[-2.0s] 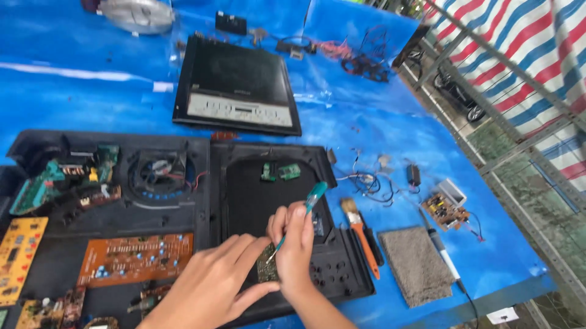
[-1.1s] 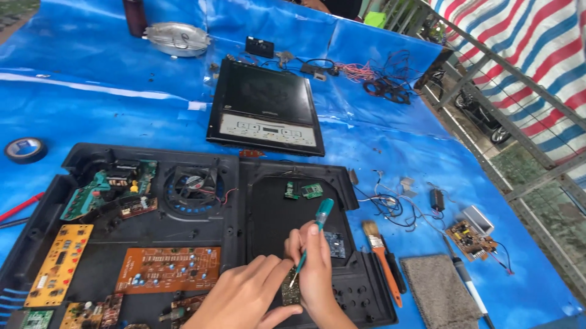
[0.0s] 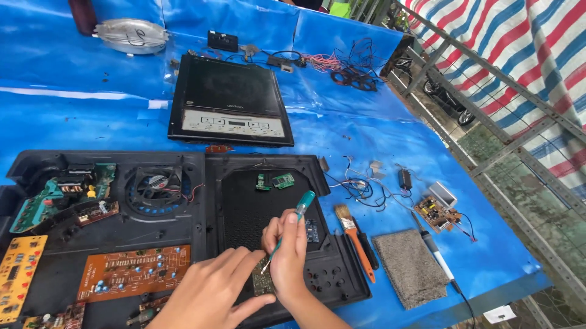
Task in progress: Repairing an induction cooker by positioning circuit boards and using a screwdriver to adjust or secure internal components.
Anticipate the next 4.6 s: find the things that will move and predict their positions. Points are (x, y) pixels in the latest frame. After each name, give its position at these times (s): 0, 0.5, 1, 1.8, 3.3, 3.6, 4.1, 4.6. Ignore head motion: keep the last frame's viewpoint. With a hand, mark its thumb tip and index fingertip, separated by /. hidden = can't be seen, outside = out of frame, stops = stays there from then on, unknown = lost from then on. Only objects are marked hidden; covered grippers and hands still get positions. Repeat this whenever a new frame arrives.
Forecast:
left hand: (272, 299)/(261, 261) (273, 303)/(268, 262) (275, 304)/(266, 270) (276, 303)/(268, 261) (282, 298)/(278, 253) (284, 297)/(276, 250) (284, 300)/(270, 257) (284, 300)/(270, 256)
right hand: (290, 214)/(279, 231) (283, 211)/(272, 237) (275, 210)/(271, 237) (287, 213)/(276, 235) (285, 206)/(278, 230) (297, 207)/(284, 225) (285, 215)/(273, 231) (280, 213)/(272, 233)

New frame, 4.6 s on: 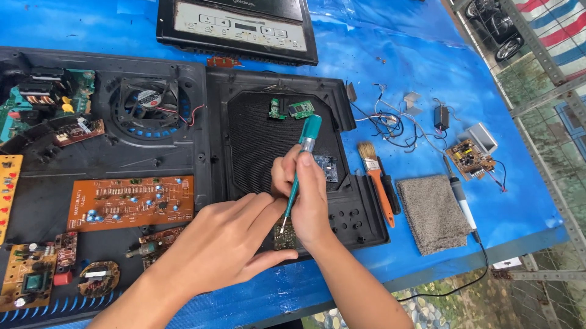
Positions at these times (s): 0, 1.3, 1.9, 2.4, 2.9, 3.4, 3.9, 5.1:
teal screwdriver: (299, 173) (294, 175) (282, 172) (279, 176) (283, 175) (279, 167) (279, 173) (286, 178)
small dark olive circuit board: (285, 232) (285, 233) (283, 229) (281, 229) (280, 229) (273, 219) (275, 223) (281, 231)
left hand: (297, 256)/(283, 206) (295, 258)/(282, 211) (294, 251)/(273, 213) (289, 253)/(269, 217) (290, 251)/(276, 210) (284, 238)/(268, 199) (282, 242)/(257, 218) (288, 257)/(268, 226)
right hand: (300, 157)/(287, 181) (298, 157)/(286, 186) (281, 151)/(277, 186) (278, 155)/(276, 186) (283, 157)/(277, 189) (280, 152)/(272, 128) (272, 156)/(268, 162) (289, 149)/(275, 171)

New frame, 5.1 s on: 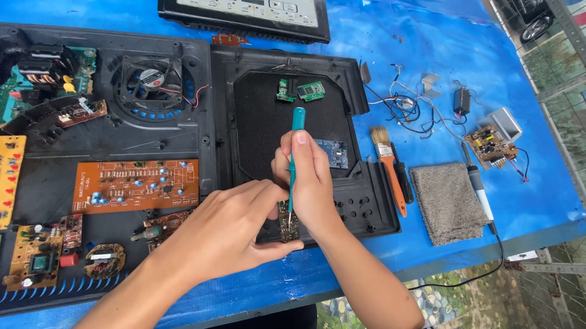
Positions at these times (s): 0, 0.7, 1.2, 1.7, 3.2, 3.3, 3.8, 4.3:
left hand: (295, 248)/(275, 215) (289, 238)/(264, 210) (297, 246)/(279, 209) (301, 249)/(283, 212) (301, 250)/(285, 208) (302, 250)/(288, 207) (291, 244)/(277, 203) (298, 247)/(273, 216)
right hand: (298, 134)/(283, 159) (284, 139)/(289, 156) (297, 135)/(270, 143) (306, 136)/(273, 140) (304, 135)/(276, 132) (307, 134)/(276, 130) (275, 150)/(269, 139) (292, 136)/(271, 128)

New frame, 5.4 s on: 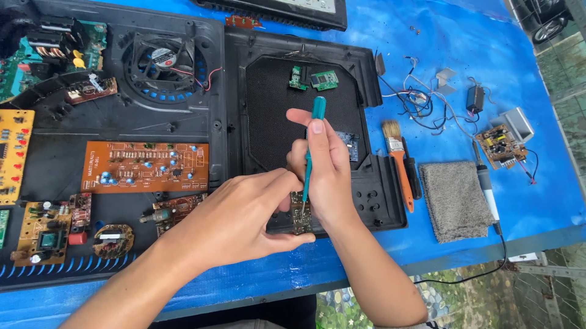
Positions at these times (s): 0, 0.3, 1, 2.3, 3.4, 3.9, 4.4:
teal screwdriver: (310, 155) (314, 151) (306, 152) (305, 154) (321, 153) (327, 156) (324, 158)
left hand: (306, 241)/(287, 207) (304, 229)/(279, 199) (300, 226)/(281, 192) (297, 229)/(277, 198) (313, 228)/(288, 197) (323, 232)/(302, 193) (317, 232)/(291, 204)
right hand: (314, 124)/(286, 114) (315, 124)/(297, 124) (284, 134)/(285, 112) (295, 134)/(313, 97) (329, 124)/(306, 98) (337, 116)/(312, 125) (340, 120)/(312, 142)

